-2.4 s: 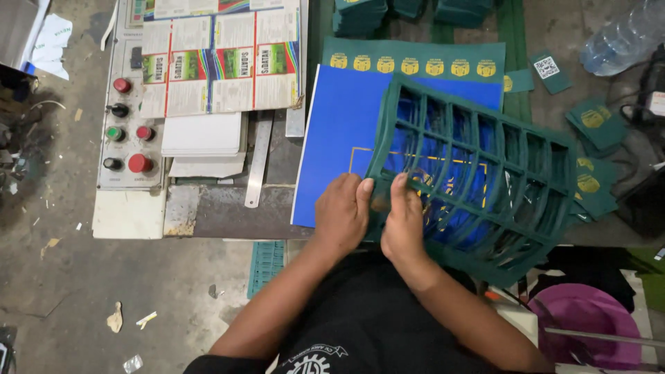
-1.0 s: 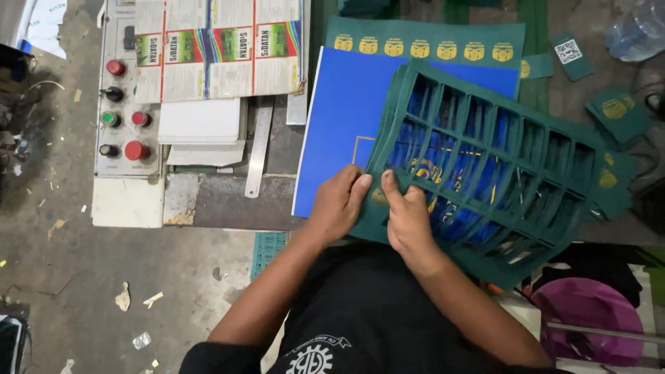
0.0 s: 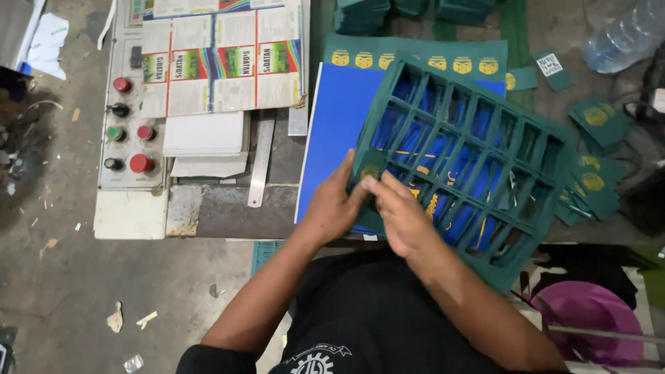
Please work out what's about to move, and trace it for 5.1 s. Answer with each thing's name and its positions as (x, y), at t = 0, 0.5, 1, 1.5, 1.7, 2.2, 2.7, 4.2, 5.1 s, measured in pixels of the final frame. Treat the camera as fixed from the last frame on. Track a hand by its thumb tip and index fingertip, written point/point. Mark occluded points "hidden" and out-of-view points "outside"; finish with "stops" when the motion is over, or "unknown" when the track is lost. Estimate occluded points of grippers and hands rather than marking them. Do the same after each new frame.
stack of green die-cut grid sheets: (462, 168) (456, 166) (460, 167) (459, 165) (457, 163) (456, 167) (455, 166) (430, 160) (440, 181)
small stack of green tags with yellow logo: (369, 172) (362, 170) (361, 171) (364, 170) (362, 172) (360, 174) (359, 174) (352, 173) (367, 193)
left hand: (366, 181)/(348, 148) (358, 178)/(337, 147) (355, 171)/(342, 165) (359, 167)/(342, 173) (358, 170)/(348, 173) (352, 169)/(343, 169) (347, 186)/(340, 185) (338, 196)/(336, 195) (349, 199)/(343, 200)
right hand: (369, 183)/(357, 168) (378, 176)/(367, 162) (372, 193)/(368, 167) (357, 230)/(357, 183) (352, 232)/(358, 181) (356, 231)/(349, 192) (353, 238)/(357, 195) (389, 186)/(384, 163) (378, 185)/(371, 183)

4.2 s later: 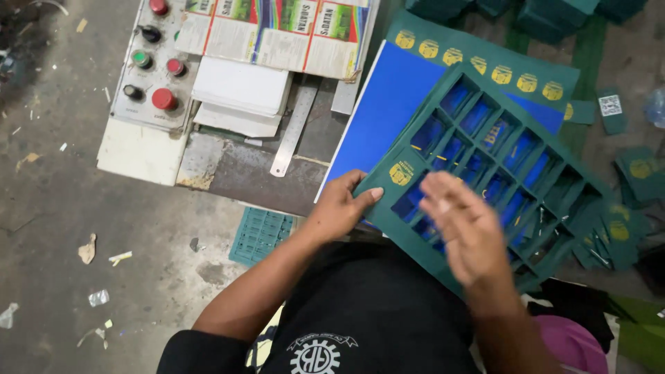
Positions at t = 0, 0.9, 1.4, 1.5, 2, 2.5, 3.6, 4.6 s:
stack of green die-cut grid sheets: (488, 182) (500, 204) (505, 211) (499, 206) (494, 209) (501, 213) (511, 222) (501, 218)
small stack of green tags with yellow logo: (401, 172) (414, 197) (409, 207) (408, 204) (412, 215) (404, 222) (408, 234) (405, 241)
left hand: (381, 191)/(376, 189) (399, 199)/(387, 197) (394, 209)/(385, 204) (396, 201)/(384, 197) (403, 213)/(390, 215) (393, 202)/(383, 216) (402, 219)/(388, 226) (402, 221)/(385, 222)
right hand: (443, 197)/(442, 172) (425, 192)/(417, 187) (410, 200)/(405, 196) (406, 206)/(403, 196) (418, 219)/(404, 211) (414, 216)/(402, 212) (436, 206)/(410, 217) (433, 203)/(401, 234)

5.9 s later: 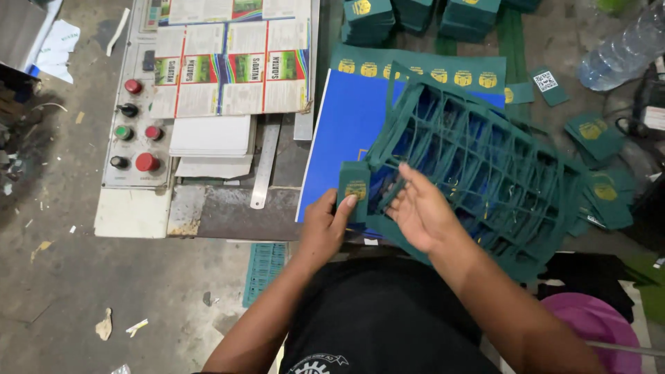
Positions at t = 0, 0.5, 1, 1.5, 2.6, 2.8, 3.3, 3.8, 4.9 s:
small stack of green tags with yellow logo: (353, 190) (368, 196) (414, 199) (410, 201) (383, 241) (384, 241) (376, 245) (371, 245) (362, 243)
left hand: (354, 197)/(352, 200) (357, 204)/(350, 208) (405, 208)/(401, 187) (395, 207)/(375, 164) (380, 192)/(391, 225) (381, 193)/(391, 227) (380, 193)/(387, 231) (380, 195)/(387, 234) (376, 195)/(378, 234)
right hand: (406, 163)/(380, 168) (425, 220)/(418, 202) (419, 208)/(419, 190) (425, 215)/(432, 189) (410, 250)/(405, 225) (411, 249)/(404, 226) (407, 256)/(399, 246) (408, 250)/(398, 247) (401, 248)/(391, 246)

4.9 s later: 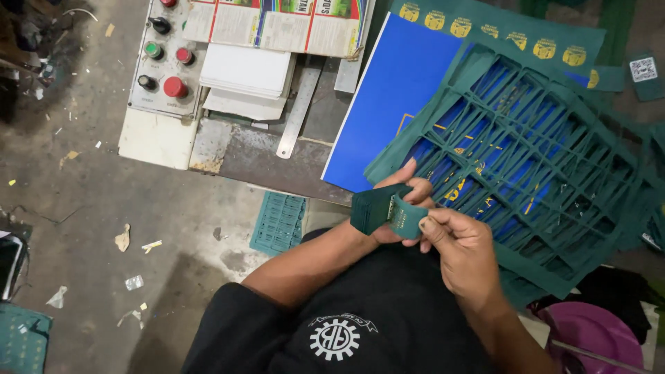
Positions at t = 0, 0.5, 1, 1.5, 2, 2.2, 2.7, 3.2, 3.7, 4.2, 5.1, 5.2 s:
small stack of green tags with yellow logo: (384, 211) (393, 210) (405, 218) (399, 219) (415, 219) (428, 218) (441, 213) (420, 212) (431, 231) (421, 225) (427, 232) (426, 231)
left hand: (409, 160)/(404, 204) (413, 161)/(414, 202) (410, 162)/(417, 198) (408, 166)/(414, 200) (403, 161)/(420, 196) (401, 164)/(423, 194) (408, 165)/(430, 186) (397, 161)/(415, 186) (433, 188)/(421, 201) (415, 177)/(417, 196) (414, 183)/(407, 203) (413, 184)/(406, 203)
right hand: (426, 223)/(416, 218) (438, 218)/(440, 192) (403, 251)/(423, 213) (412, 245)/(422, 213) (455, 223)/(447, 221) (461, 218)/(465, 211) (486, 205)/(485, 190) outside outside outside outside outside

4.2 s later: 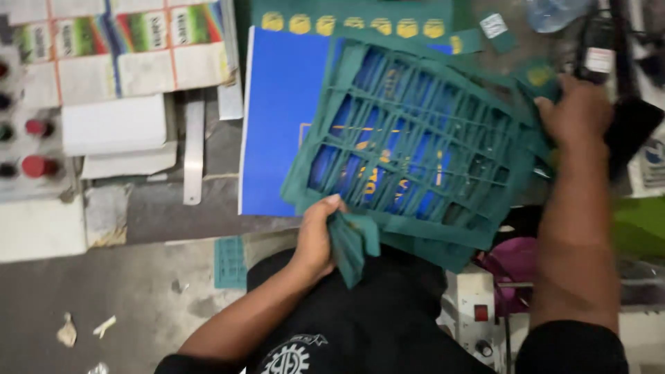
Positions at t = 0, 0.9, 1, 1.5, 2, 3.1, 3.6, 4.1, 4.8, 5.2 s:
small stack of green tags with yellow logo: (351, 244) (357, 251) (356, 249) (348, 247) (287, 196) (248, 162) (254, 142) (270, 130) (295, 110) (279, 130)
few loose green tags with yellow logo: (540, 83) (545, 88) (543, 87) (543, 82) (456, 127) (295, 169) hidden hidden hidden hidden
left hand: (332, 199)/(340, 217) (332, 207)/(332, 228) (331, 208)/(331, 227) (324, 208)/(330, 223) (240, 168)/(253, 190) (186, 160)/(213, 161) (199, 160)/(237, 157) unknown
right hand: (537, 104)/(560, 82) (537, 114)/(568, 83) (538, 112)/(567, 81) (540, 103)/(569, 77) (452, 153)/(467, 112) (293, 181)/(294, 164) unknown

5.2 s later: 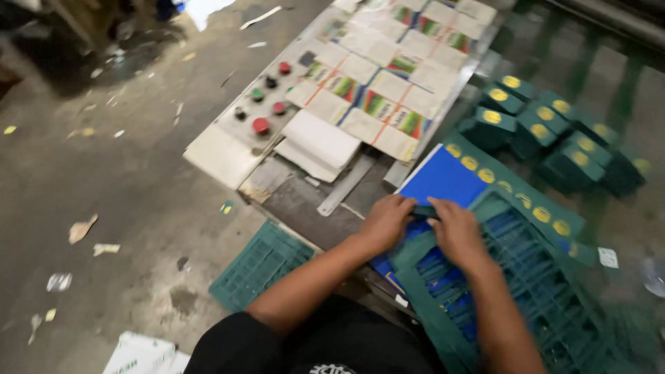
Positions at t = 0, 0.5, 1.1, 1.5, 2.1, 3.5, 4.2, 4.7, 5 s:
stack of green die-cut grid sheets: (504, 296) (504, 296) (504, 296) (503, 294) (496, 287) (494, 306) (483, 306) (501, 315) (529, 313)
small stack of green tags with yellow logo: (422, 212) (427, 212) (452, 213) (630, 192) (613, 197) (655, 212) stops
left hand: (411, 217)/(419, 200) (408, 220)/(411, 189) (408, 216)/(417, 197) (429, 250)/(431, 223) (426, 251)/(428, 223) (432, 259)/(438, 228) (424, 253)/(423, 231) (462, 259)/(466, 244) (515, 249)/(507, 238)
right hand: (431, 220)/(432, 199) (426, 219)/(431, 191) (445, 216)/(440, 197) (590, 217)/(607, 205) (599, 207)/(604, 202) outside/(631, 373) outside outside outside

